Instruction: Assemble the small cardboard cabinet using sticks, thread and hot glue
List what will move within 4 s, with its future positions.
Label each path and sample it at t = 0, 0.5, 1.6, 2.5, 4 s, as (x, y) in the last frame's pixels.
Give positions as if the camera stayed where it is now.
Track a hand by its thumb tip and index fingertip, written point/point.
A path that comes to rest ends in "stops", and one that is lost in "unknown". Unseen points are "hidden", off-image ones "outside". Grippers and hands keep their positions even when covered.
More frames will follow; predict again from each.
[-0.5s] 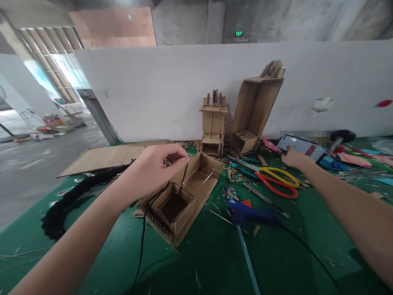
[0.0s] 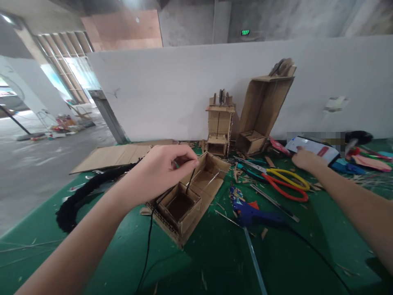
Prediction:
blue hot glue gun: (253, 216) (253, 216) (228, 230) (206, 216) (198, 219)
left hand: (198, 162)/(198, 167) (199, 161)/(198, 167) (208, 165)/(210, 171) (206, 154)/(208, 161) (203, 153)/(205, 161)
right hand: (293, 154)/(297, 150) (270, 196)/(259, 191) (247, 227)/(239, 221) (227, 203)/(227, 202) (227, 201)/(223, 205)

